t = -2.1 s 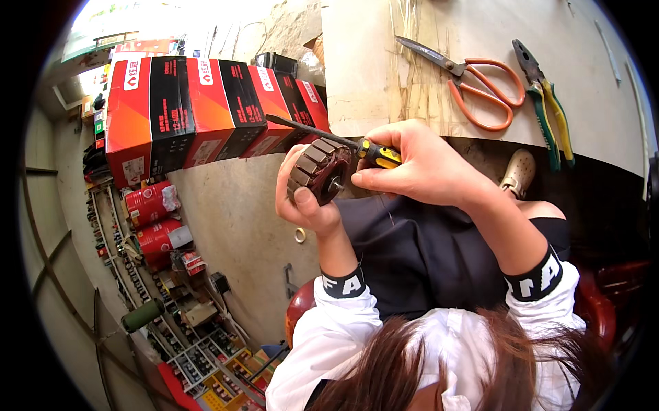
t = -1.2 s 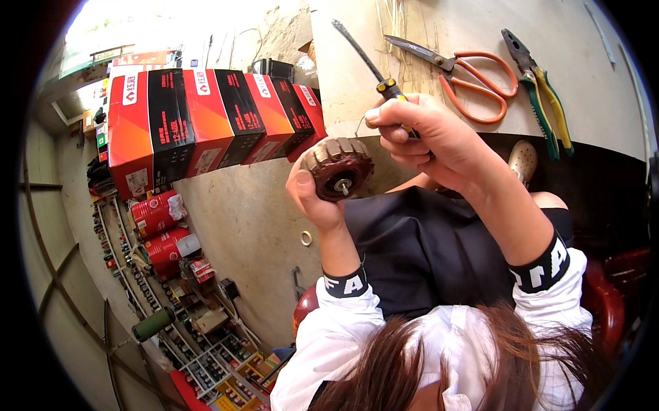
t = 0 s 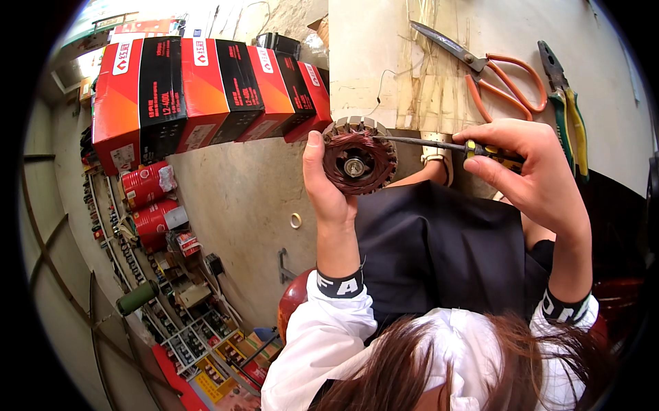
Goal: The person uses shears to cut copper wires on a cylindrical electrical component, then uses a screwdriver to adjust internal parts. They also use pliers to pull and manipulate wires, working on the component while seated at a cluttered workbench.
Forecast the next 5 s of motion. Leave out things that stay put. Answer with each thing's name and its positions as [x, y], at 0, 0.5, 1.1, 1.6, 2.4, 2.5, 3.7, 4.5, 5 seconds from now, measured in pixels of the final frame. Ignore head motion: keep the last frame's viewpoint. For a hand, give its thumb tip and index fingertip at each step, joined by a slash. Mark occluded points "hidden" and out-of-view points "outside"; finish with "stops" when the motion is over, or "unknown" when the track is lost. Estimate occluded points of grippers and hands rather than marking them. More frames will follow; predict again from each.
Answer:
round motor stator with copper windings: [358, 157] [366, 161] [390, 169] [402, 187] [458, 115] [460, 108] [505, 69] [499, 67] [499, 67]
yellow and black screwdriver: [453, 147] [454, 102] [461, 81] [510, 36] [552, 20] [547, 17] [597, 42] [595, 46] [584, 41]
left hand: [307, 136]/[346, 122] [311, 136]/[352, 122] [339, 131]/[401, 129] [373, 125]/[437, 184] [463, 93]/[453, 99] [464, 89]/[451, 92] [560, 69]/[557, 51] [555, 61]/[554, 54] [561, 73]/[563, 63]
right hand: [475, 165]/[468, 141] [455, 144]/[465, 126] [449, 119]/[450, 119] [493, 90]/[481, 88] [516, 48]/[511, 51] [514, 45]/[509, 48] [571, 55]/[567, 58] [572, 62]/[566, 60] [570, 68]/[571, 67]

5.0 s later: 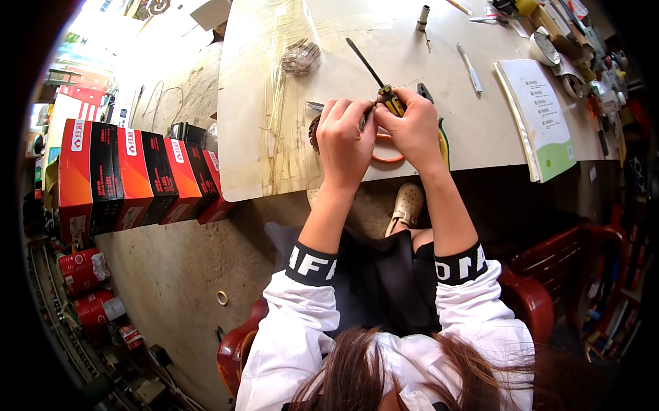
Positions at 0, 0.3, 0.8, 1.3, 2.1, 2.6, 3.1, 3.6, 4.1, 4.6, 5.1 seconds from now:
round motor stator with copper windings: [316, 134] [316, 134] [316, 134] [316, 134] [316, 134] [343, 138] [340, 131] [338, 134] [338, 134] [338, 134] [335, 129]
pliers with green and yellow handles: [435, 117] [435, 117] [435, 117] [435, 117] [435, 117] [428, 125] [436, 128] [379, 203] [367, 201] [367, 200] [374, 198]
left hand: [371, 114]/[368, 107] [366, 105]/[363, 97] [330, 94]/[334, 89] [340, 94]/[345, 92] [337, 90]/[338, 88] [331, 101]/[332, 99] [336, 140]/[337, 134] [345, 155]/[345, 148] [348, 157]/[348, 150] [347, 153]/[349, 149] [315, 133]/[319, 133]
right hand: [378, 107]/[384, 105] [375, 106]/[380, 101] [359, 101]/[354, 97] [351, 107]/[345, 103] [367, 99]/[377, 92] [415, 126]/[433, 116] [426, 141]/[437, 148] [372, 223]/[366, 214] [357, 223]/[351, 213] [360, 222]/[351, 219] [366, 222]/[360, 212]

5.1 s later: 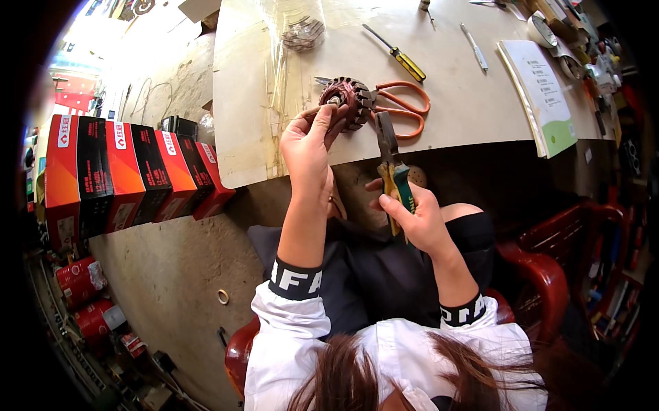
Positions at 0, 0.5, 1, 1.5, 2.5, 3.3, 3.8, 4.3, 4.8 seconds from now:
pliers with green and yellow handles: [395, 172] [384, 173] stops
left hand: [326, 106]/[329, 107] [338, 113]/[339, 109] [352, 122]/[352, 119] [353, 123]/[353, 120] [355, 125]/[357, 121] stops
right hand: [383, 199]/[375, 190] [375, 202]/[366, 185] [372, 201]/[361, 190] [375, 200]/[362, 196] [372, 197]/[363, 196] [372, 202]/[364, 199] [371, 204]/[363, 202] [370, 204]/[368, 206] [373, 200]/[371, 196]

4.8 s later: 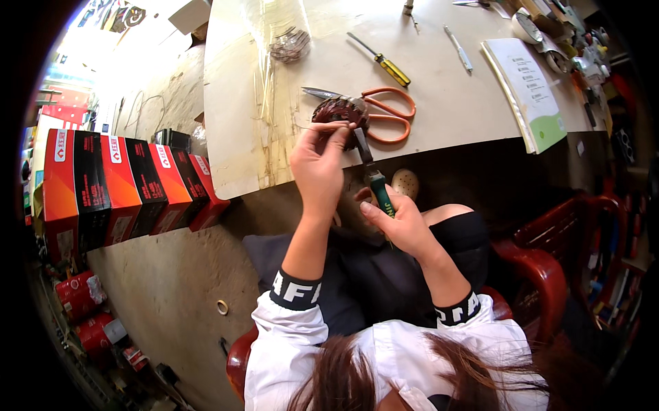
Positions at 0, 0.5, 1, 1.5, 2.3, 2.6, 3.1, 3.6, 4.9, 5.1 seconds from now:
pliers with green and yellow handles: [375, 180] [440, 102] [434, 88] stops
left hand: [344, 130]/[345, 126] [332, 113]/[332, 107] [323, 104]/[327, 102] [317, 95]/[321, 96] [319, 95]/[325, 96] [321, 94]/[327, 96] [315, 95]/[321, 96] [320, 92]/[326, 92] [365, 125]/[326, 91] [365, 132]/[335, 92]
right hand: [364, 205]/[362, 201] [427, 122]/[442, 127] [355, 115]/[351, 95] [351, 110]/[349, 105] [353, 98]/[352, 98] [352, 97]/[351, 98] [355, 96]/[346, 99] [355, 93]/[345, 97] [375, 78]/[366, 79] [385, 69]/[373, 70]

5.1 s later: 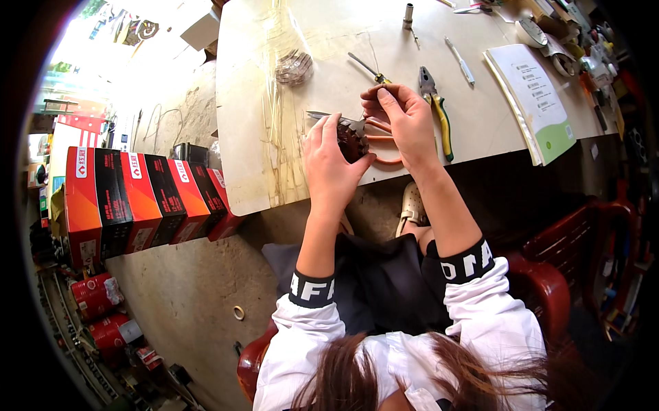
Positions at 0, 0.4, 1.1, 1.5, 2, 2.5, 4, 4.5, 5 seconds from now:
round motor stator with copper windings: [349, 139] [353, 140] [347, 139] [343, 135] [347, 141] [353, 140] [350, 143] [336, 142] [345, 148]
left hand: [367, 153]/[337, 115] [369, 162]/[339, 113] [362, 165]/[324, 111] [365, 154]/[320, 118] [365, 160]/[331, 121] [363, 157]/[330, 111] [378, 157]/[324, 124] [361, 161]/[312, 123] [344, 172]/[334, 122]
right hand: [381, 91]/[371, 93] [385, 82]/[370, 81] [366, 109]/[359, 102] [362, 122]/[356, 130] [416, 85]/[402, 93] [392, 97]/[398, 76] [386, 112]/[385, 123] [437, 86]/[433, 98] [445, 84]/[441, 94]

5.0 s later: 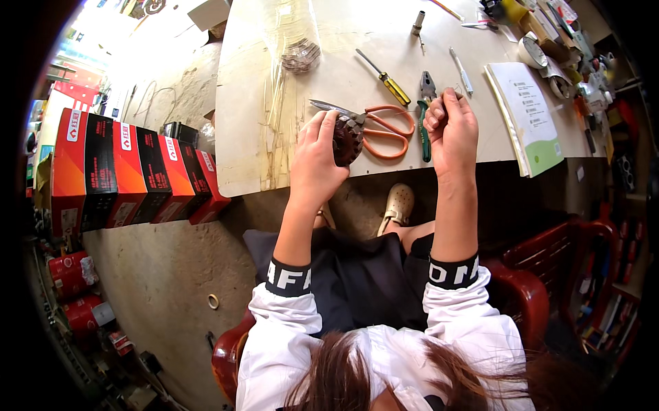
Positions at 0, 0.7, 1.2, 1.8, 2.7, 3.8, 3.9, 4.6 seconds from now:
round motor stator with copper windings: [343, 139] [324, 135] [324, 135] [324, 135] [345, 133] stops
left hand: [338, 163]/[335, 112] [383, 135]/[385, 117] [379, 121]/[383, 112] [379, 119]/[382, 110] [359, 152]/[338, 99] [351, 166]/[331, 108] stops
right hand: [447, 88]/[442, 98] [434, 85]/[430, 95] [406, 96]/[399, 93] [389, 111]/[391, 106] [383, 110]/[381, 109] [366, 108]/[364, 112] [367, 108]/[362, 112] [373, 110]/[368, 119]

